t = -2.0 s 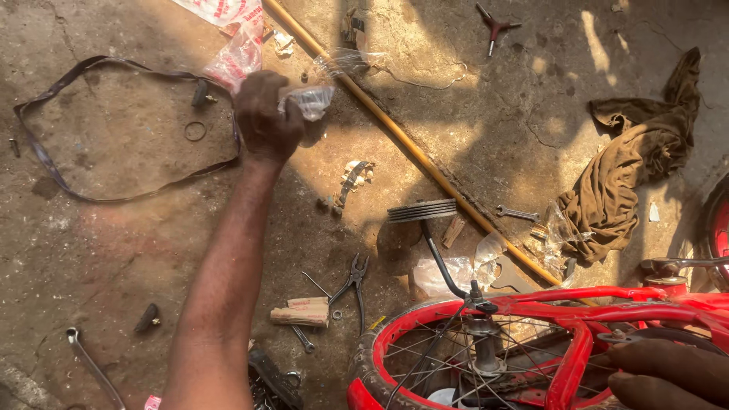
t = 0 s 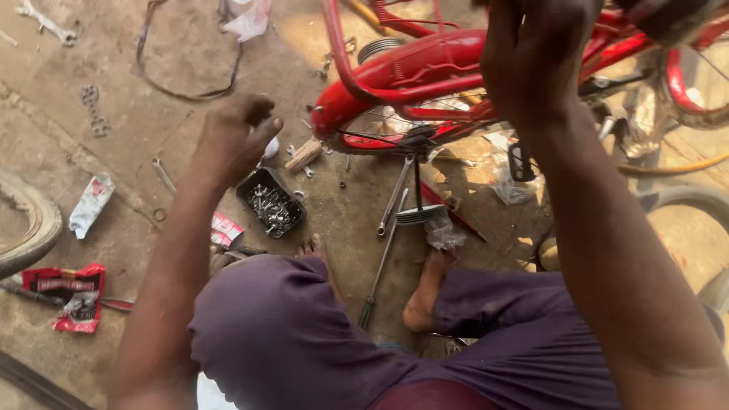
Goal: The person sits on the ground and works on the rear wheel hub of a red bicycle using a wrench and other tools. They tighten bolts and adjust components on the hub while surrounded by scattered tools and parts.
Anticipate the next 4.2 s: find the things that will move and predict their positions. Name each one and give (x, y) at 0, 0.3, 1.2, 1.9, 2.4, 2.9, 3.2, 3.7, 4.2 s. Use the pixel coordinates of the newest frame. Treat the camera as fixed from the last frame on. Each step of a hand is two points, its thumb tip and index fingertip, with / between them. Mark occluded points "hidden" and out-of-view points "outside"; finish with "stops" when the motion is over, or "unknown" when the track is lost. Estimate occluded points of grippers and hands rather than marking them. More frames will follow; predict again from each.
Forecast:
crumpled clear plastic wrapper: (443, 233) (443, 233) (453, 217) (545, 208) (494, 256) (499, 260) (501, 247) (464, 226) (474, 189)
clear plastic bag: (507, 182) (507, 182) (507, 182) (507, 182) (507, 182) (507, 182) (507, 182) (521, 165) (478, 154)
tan cylindrical container: hidden (619, 258) (619, 258) (619, 258) (601, 254) (619, 289) (614, 285) stops
training wheel with black bracket: (420, 214) (420, 214) (455, 205) (495, 196) (463, 203) (462, 200) (476, 201) (459, 197) (453, 205)
left hand: (277, 115)/(269, 99) (297, 127)/(286, 101) (443, 223)/(438, 209) (498, 219)/(526, 185) (473, 249)/(473, 252) (477, 245)/(475, 247) (478, 236)/(485, 236) (439, 223)/(446, 213) (465, 199)/(487, 166)

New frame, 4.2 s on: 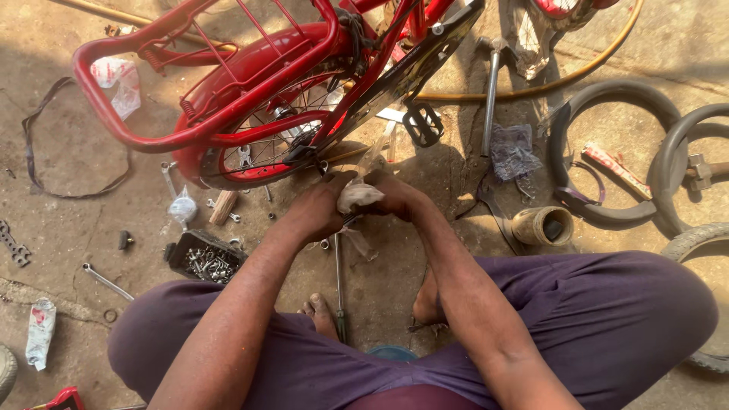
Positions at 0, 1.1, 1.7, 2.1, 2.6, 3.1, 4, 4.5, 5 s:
crumpled clear plastic wrapper: (358, 196) (299, 226) (286, 218) (275, 228) (291, 243) (286, 227) (288, 252) stops
black tray of bolts: (206, 259) (206, 259) (206, 259) (206, 259) (204, 248) (162, 283) (117, 292) stops
training wheel with black bracket: (347, 219) hidden (329, 210) stops
left hand: (346, 211)/(353, 172) (273, 240)/(227, 179) (19, 279)/(18, 272) (174, 279)/(171, 283) (203, 270)/(200, 272) (168, 299)/(165, 296) (267, 310)/(269, 304) (198, 236)/(200, 228) (192, 229)/(174, 234)
right hand: (355, 208)/(355, 204) (277, 217)/(275, 214) (254, 218)/(249, 207) (249, 232)/(246, 220) (255, 242)/(257, 228) (253, 236)/(253, 221) (267, 242)/(274, 230) (273, 241)/(280, 233) (292, 233)/(298, 228)

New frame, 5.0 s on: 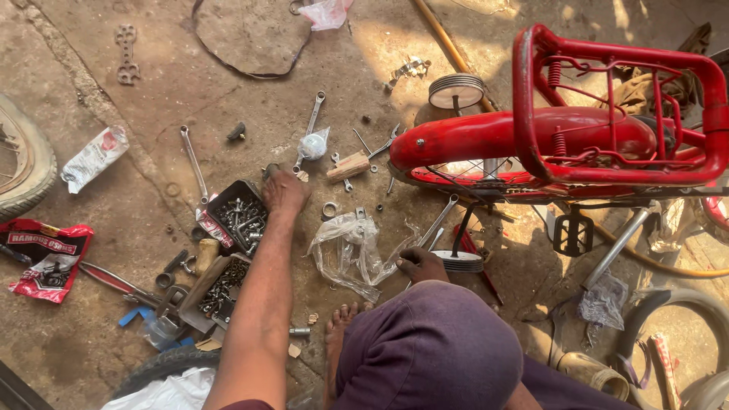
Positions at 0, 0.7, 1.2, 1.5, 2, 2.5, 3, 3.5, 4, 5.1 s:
red bicycle: (592, 154) (592, 154) (592, 154) (592, 154) (560, 159) (559, 156) (556, 157) (542, 166) (551, 164) (561, 169)
training wheel with black bracket: (456, 262) (456, 262) (456, 262) (456, 262) (456, 262) (437, 280) (431, 280) (424, 275) (472, 283) (483, 281)
small square metal washer: hidden hidden (557, 274) (518, 254) (475, 233) (468, 223) (461, 220) (452, 219) hidden hidden
left hand: (306, 182)/(285, 173) (495, 206)/(495, 211) (537, 276)/(528, 269) (474, 231)/(467, 224) (484, 210)/(472, 194) (480, 209)/(474, 203) (479, 206)/(462, 205) (483, 211)/(464, 205) (479, 210)/(464, 203) (452, 214)/(449, 209)
right hand: (399, 260)/(401, 257) (550, 293)/(569, 268) (556, 283)/(552, 279) (521, 263)/(514, 256) (481, 238)/(476, 233) (476, 229)/(470, 221) (466, 225)/(461, 220) (455, 222)/(454, 212) (455, 223)/(471, 214) (464, 215)/(473, 216)

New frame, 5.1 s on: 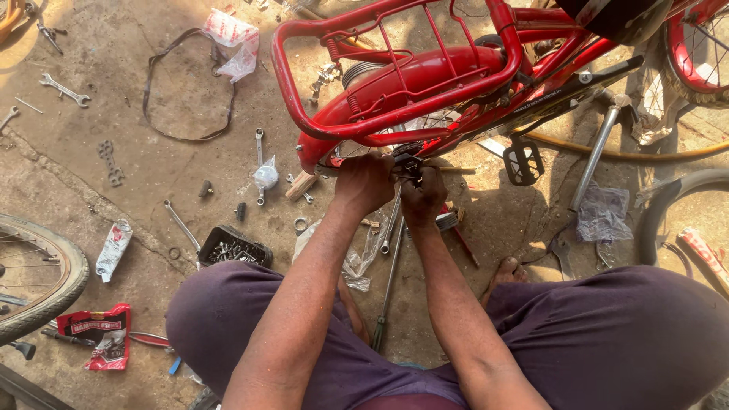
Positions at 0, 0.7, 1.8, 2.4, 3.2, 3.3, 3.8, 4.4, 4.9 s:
red bicycle: (501, 85) (505, 83) (499, 79) (505, 61) (510, 63) (516, 62) (514, 77) (517, 80) (514, 82)
training wheel with black bracket: (445, 221) (444, 222) (409, 229) (411, 231) (413, 230) (414, 231) (413, 233) (410, 235) (417, 239)
left hand: (388, 175)/(386, 172) (392, 174)/(385, 165) (390, 193)/(389, 179) (397, 159)/(396, 143) (391, 164)/(392, 149) (391, 167)/(392, 149) (390, 173)/(390, 168) (401, 164)/(389, 168) (409, 161)/(391, 163)
right hand: (408, 171)/(416, 168) (403, 176)/(417, 163) (411, 200)/(410, 190) (405, 189)/(401, 193) (406, 182)/(403, 192) (406, 182)/(403, 187) (404, 184)/(397, 176) (405, 176)/(417, 164) (407, 176)/(412, 170)

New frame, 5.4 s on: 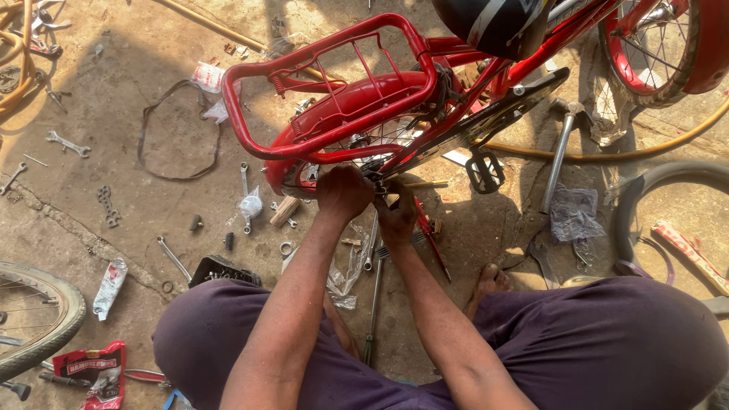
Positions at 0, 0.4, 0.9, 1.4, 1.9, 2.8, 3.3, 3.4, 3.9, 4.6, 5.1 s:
training wheel with black bracket: (385, 251) (414, 239) (411, 238) (411, 237) (396, 243) (389, 245) (390, 242) (396, 240) (420, 243) (423, 240) (407, 269)
left hand: (366, 179)/(357, 186) (365, 187)/(357, 187) (359, 182)/(354, 188) (360, 185)/(356, 189) (360, 187)/(353, 191) (354, 187)/(353, 189) (355, 185)/(355, 188) (355, 185)/(356, 186) (357, 183)/(356, 186) (358, 185)/(355, 186) (361, 189)/(354, 188)
right hand: (375, 196)/(389, 184) (374, 189)/(384, 180) (371, 191)/(383, 181) (366, 188)/(380, 180) (416, 192)/(424, 194) (377, 207)/(380, 202) (386, 204)/(386, 197) (395, 202)/(393, 194) (406, 201)/(405, 198) (405, 204)/(404, 201) (396, 232)/(394, 229)

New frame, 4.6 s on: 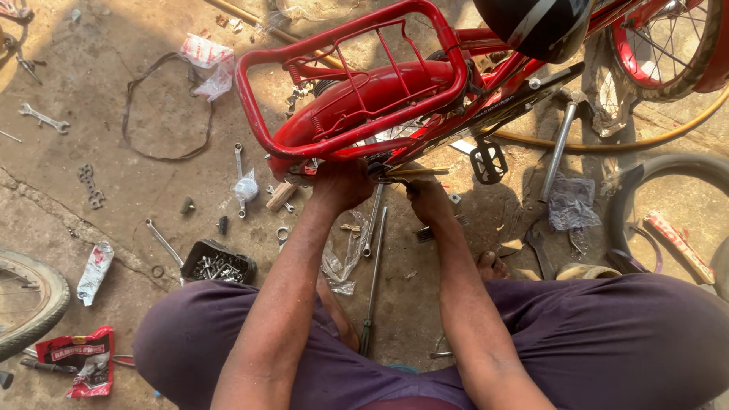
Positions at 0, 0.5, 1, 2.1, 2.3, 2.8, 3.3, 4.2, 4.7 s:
red bicycle: (473, 85) (460, 95) (459, 87) (459, 90) (464, 90) (451, 91) stops
training wheel with black bracket: (428, 233) (410, 262) (396, 254) (467, 193) (467, 189) (466, 192) (470, 192) (470, 197) (436, 223)
left hand: (363, 176)/(359, 177) (366, 180)/(358, 179) (369, 179)/(361, 176) (359, 181)/(365, 179) (368, 175)/(365, 167) (375, 194)/(369, 183) (373, 198)/(373, 198) (380, 198)/(378, 193) (385, 191)/(375, 182)
right hand: (407, 195)/(406, 193) (397, 223)/(395, 221) (385, 214)/(386, 212) (423, 181)/(413, 168) (421, 177)/(412, 167) (421, 177)/(407, 165) (422, 182)/(406, 173) (418, 184)/(411, 175) (407, 194)/(408, 186)

